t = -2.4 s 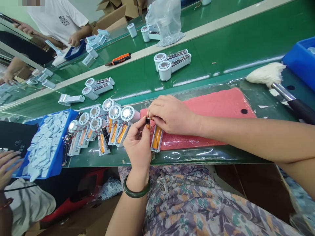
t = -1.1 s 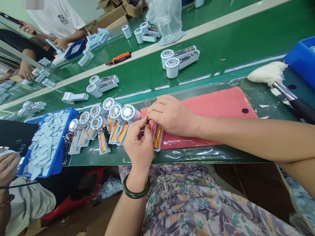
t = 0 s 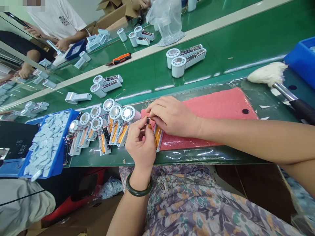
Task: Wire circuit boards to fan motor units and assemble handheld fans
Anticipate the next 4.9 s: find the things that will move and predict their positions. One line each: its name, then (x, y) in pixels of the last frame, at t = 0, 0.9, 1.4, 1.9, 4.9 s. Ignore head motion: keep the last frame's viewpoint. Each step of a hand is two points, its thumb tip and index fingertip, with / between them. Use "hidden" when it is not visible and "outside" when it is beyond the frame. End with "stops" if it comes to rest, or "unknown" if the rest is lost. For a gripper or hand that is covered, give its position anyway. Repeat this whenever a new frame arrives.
light blue fan body with orange battery: (158, 136) (158, 137) (157, 137) (158, 137) (208, 116)
small black circuit board: (148, 122) (147, 123) (148, 122) (148, 122) (221, 111)
left hand: (148, 126)/(148, 118) (149, 127)/(145, 119) (149, 127)/(147, 120) (150, 127)/(149, 121) (202, 120)/(200, 117)

